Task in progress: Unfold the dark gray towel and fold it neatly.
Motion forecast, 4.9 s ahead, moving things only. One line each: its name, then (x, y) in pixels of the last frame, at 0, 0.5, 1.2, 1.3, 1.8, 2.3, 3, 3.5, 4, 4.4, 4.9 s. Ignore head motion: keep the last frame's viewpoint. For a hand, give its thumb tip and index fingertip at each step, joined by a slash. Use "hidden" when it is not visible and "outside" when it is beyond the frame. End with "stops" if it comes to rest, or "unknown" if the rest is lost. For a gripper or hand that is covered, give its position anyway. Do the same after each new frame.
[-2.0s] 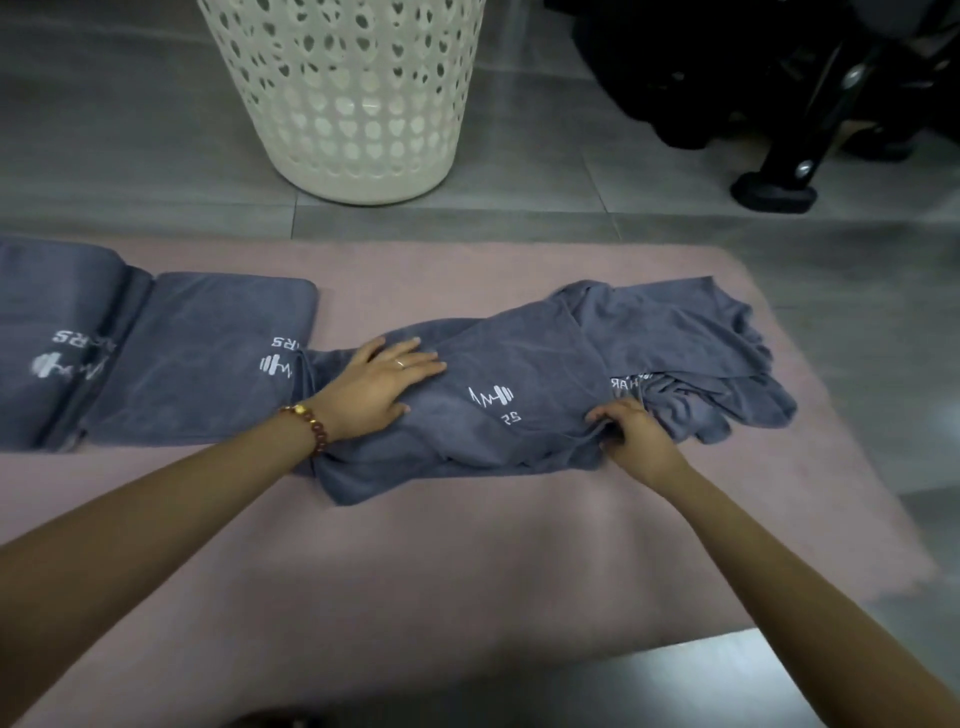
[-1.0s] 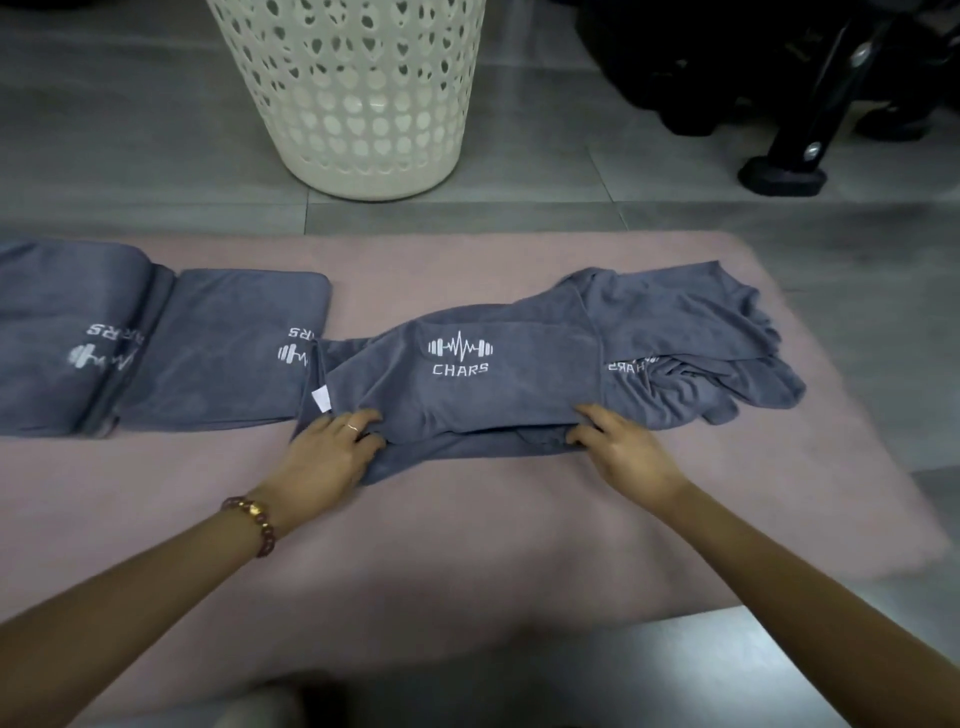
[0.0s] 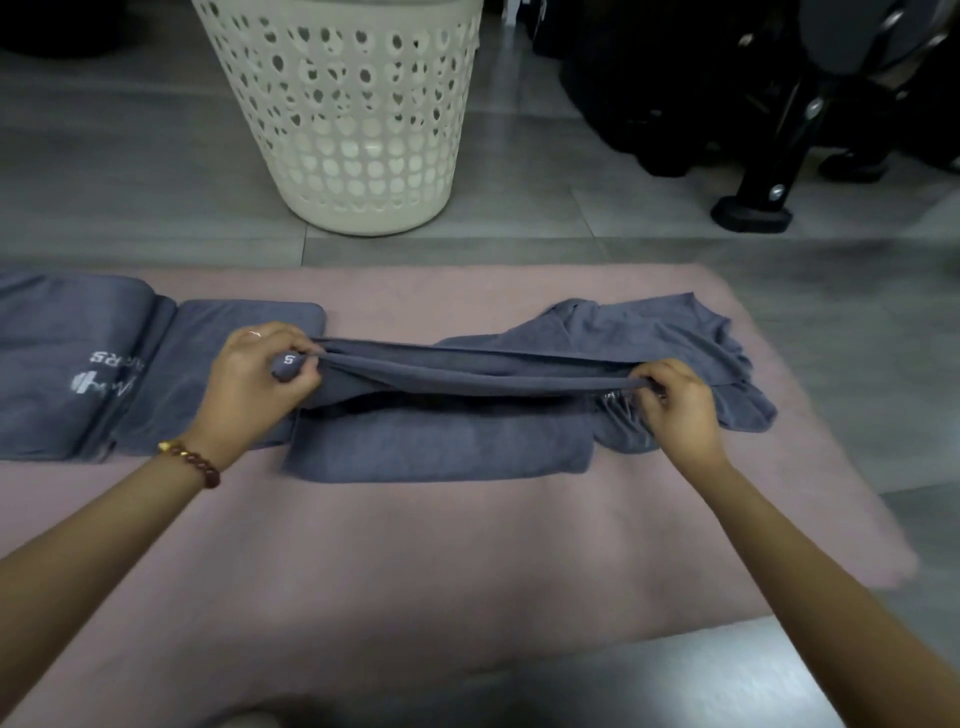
dark gray towel: (458, 402) (463, 382) (483, 300) (487, 215) outside outside outside (491, 341) (457, 391) (460, 399) (458, 415)
dark gray towel: (660, 348) (660, 348) (660, 348) (660, 348) (660, 348) (660, 348) (660, 348) (660, 348) (660, 348) (660, 348) (640, 327)
left hand: (312, 355)/(319, 358) (360, 330)/(356, 314) (305, 94)/(300, 62) outside unknown
right hand: (648, 389)/(637, 379) (677, 340)/(672, 331) (717, 207)/(717, 196) (760, 97)/(756, 83) outside outside outside (739, 102)/(716, 102) (583, 247)/(576, 249) (564, 283)/(556, 284) (584, 373)/(596, 317)

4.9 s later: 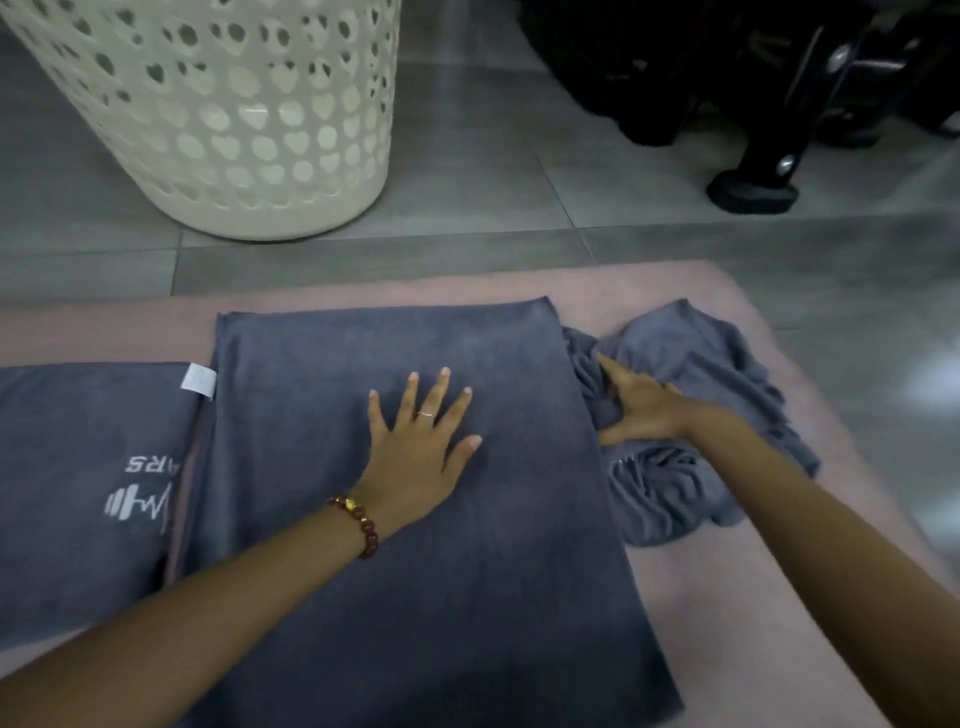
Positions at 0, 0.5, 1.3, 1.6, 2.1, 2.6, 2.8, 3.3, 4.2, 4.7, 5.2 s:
dark gray towel: (417, 510) (417, 510) (417, 510) (420, 514) (418, 532) (415, 538) (415, 542) (415, 528) (414, 545) outside (449, 575)
dark gray towel: (690, 420) (876, 424) (803, 485) stops
left hand: (480, 438)/(468, 388) (493, 464)/(474, 403) outside/(367, 658) outside outside outside outside outside outside outside (197, 511)/(224, 523)
right hand: (586, 441)/(596, 354) (876, 377)/(872, 354) (541, 676)/(540, 592) (607, 688)/(661, 645) (638, 679)/(656, 676) (634, 664)/(668, 643) (645, 660)/(652, 609) (623, 693)/(625, 637) outside/(631, 706) outside (650, 494)/(640, 487)

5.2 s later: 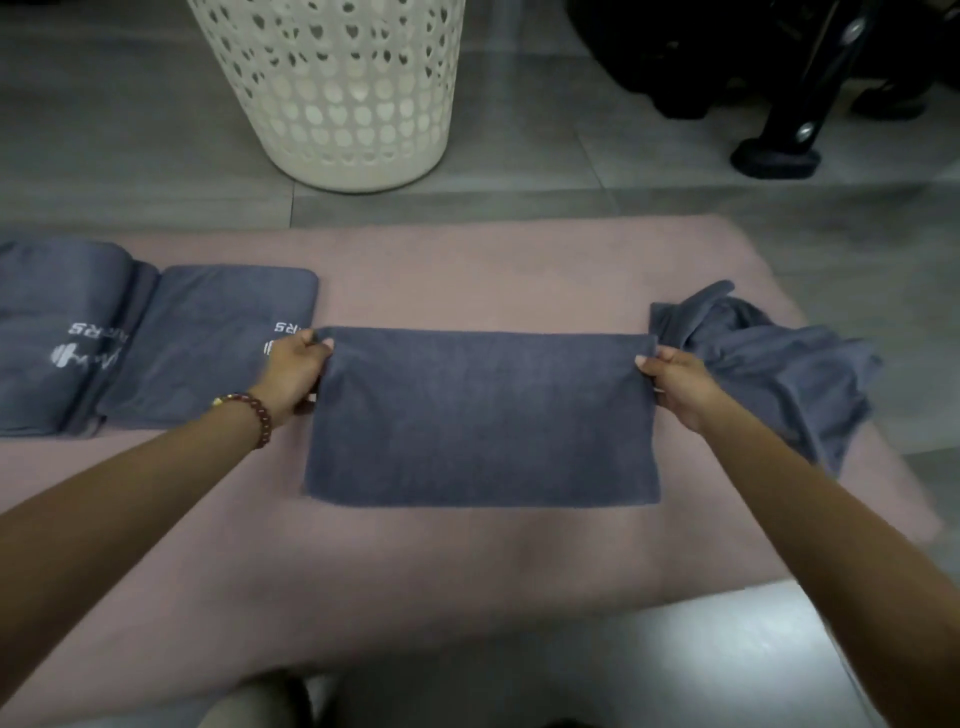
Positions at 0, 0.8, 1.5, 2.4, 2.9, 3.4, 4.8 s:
dark gray towel: (485, 417) (482, 411) (482, 410) (479, 428) (476, 427) (476, 427) (411, 416)
left hand: (327, 342)/(343, 351) (339, 327)/(334, 331) (337, 444)/(337, 407) (317, 470)/(323, 433) (422, 399)/(420, 360) (383, 439)/(379, 395) (373, 406)/(357, 370)
right hand: (633, 360)/(626, 355) (621, 336)/(625, 345) (642, 440)/(658, 415) (641, 458)/(634, 424) (544, 414)/(548, 370) (609, 458)/(626, 420) (397, 483)/(380, 432)

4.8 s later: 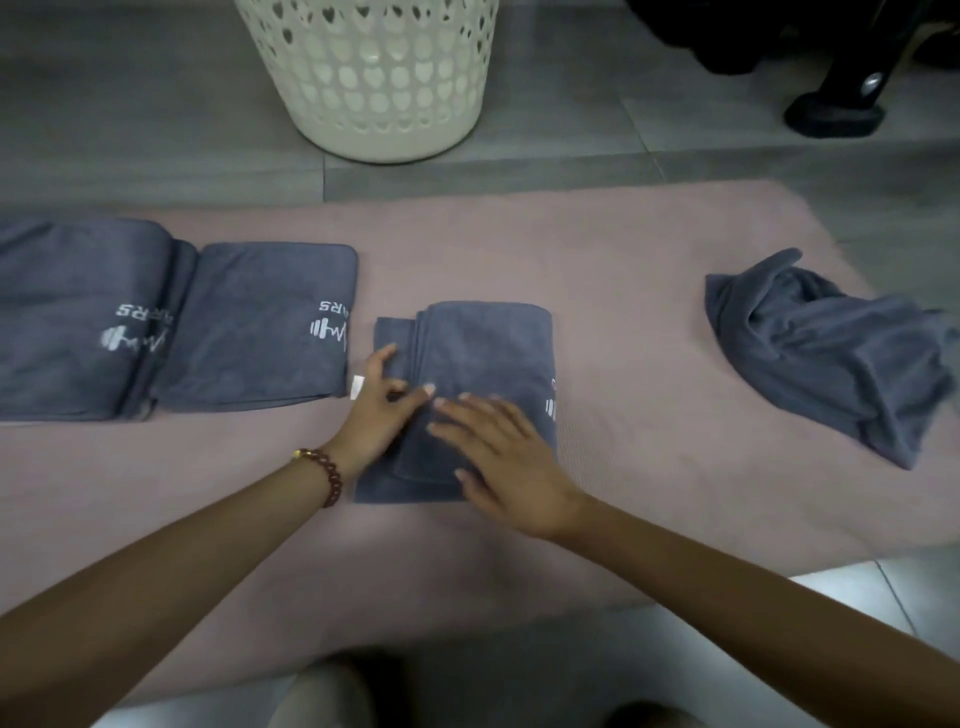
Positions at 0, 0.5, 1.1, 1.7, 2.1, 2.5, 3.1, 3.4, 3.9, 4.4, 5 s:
dark gray towel: (468, 398) (454, 402) (454, 402) (456, 402) (467, 400) (284, 239) (269, 318) stops
dark gray towel: (833, 353) (833, 353) (833, 353) (833, 353) (833, 353) (833, 353) (833, 353) (833, 353) (820, 339) (817, 317) (659, 406)
left hand: (429, 388)/(410, 351) (395, 426)/(396, 383) (407, 387)/(387, 394) (408, 423)/(373, 391) (420, 416)/(414, 355) (197, 259)/(169, 202) (187, 364)/(184, 322) (220, 367)/(245, 330) (614, 343)/(648, 326) (621, 422)/(649, 330) (466, 308)/(446, 288)
right hand: (461, 467)/(442, 415) (492, 486)/(484, 435) (502, 467)/(483, 439) (517, 439)/(511, 391) (507, 412)/(494, 357) (332, 288)/(323, 243) (296, 338)/(303, 292) (393, 346)/(366, 311) (810, 431)/(859, 390) (657, 381)/(664, 365) (685, 447)/(687, 433)

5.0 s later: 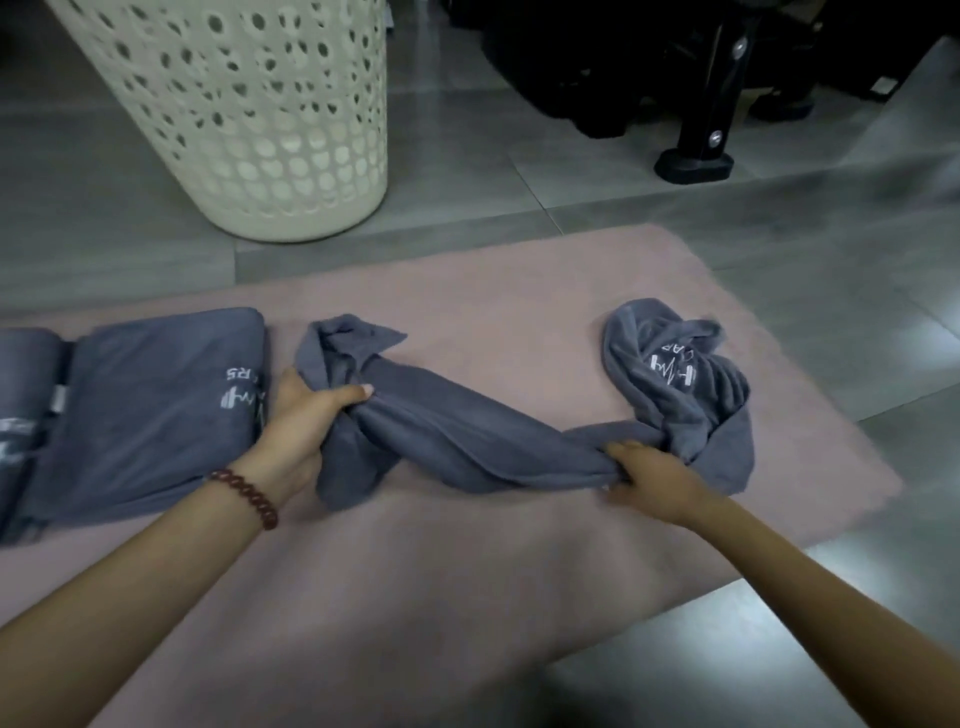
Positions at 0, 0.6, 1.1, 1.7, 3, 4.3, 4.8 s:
dark gray towel: (562, 443) (501, 426) (584, 444) (617, 465) (643, 329) hidden outside
left hand: (366, 377)/(345, 360) (318, 351)/(354, 368) (455, 441)/(484, 432) (530, 460)/(519, 414) (312, 277)/(346, 252) unknown
right hand: (601, 476)/(602, 462) (578, 326)/(593, 318) (501, 436)/(491, 393) (539, 423)/(531, 376) (745, 212)/(750, 218) unknown

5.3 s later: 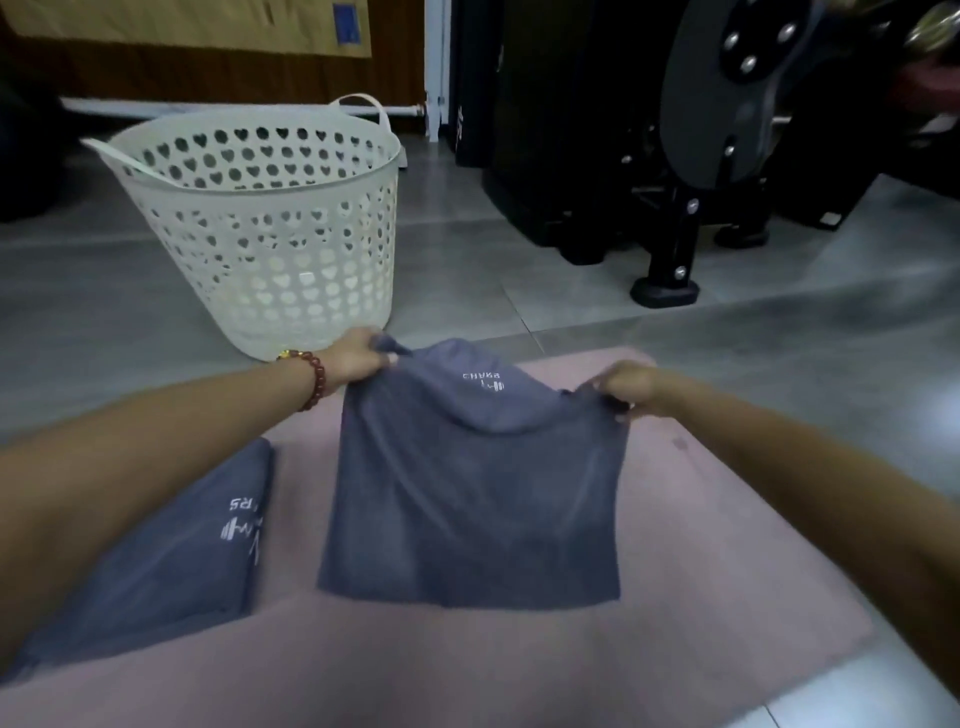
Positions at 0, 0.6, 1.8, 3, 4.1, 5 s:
dark gray towel: (477, 480) (472, 448) (463, 594) (460, 604) (449, 575) (451, 565)
left hand: (393, 360)/(399, 354) (378, 507)/(373, 507) (346, 470)/(349, 462) (315, 500)/(300, 521) (345, 453)/(341, 480) (354, 444)/(362, 439)
right hand: (598, 392)/(587, 398) (563, 512)/(571, 512) (548, 480)/(548, 472) (597, 492)/(584, 496) (530, 479)/(545, 492) (552, 425)/(543, 421)

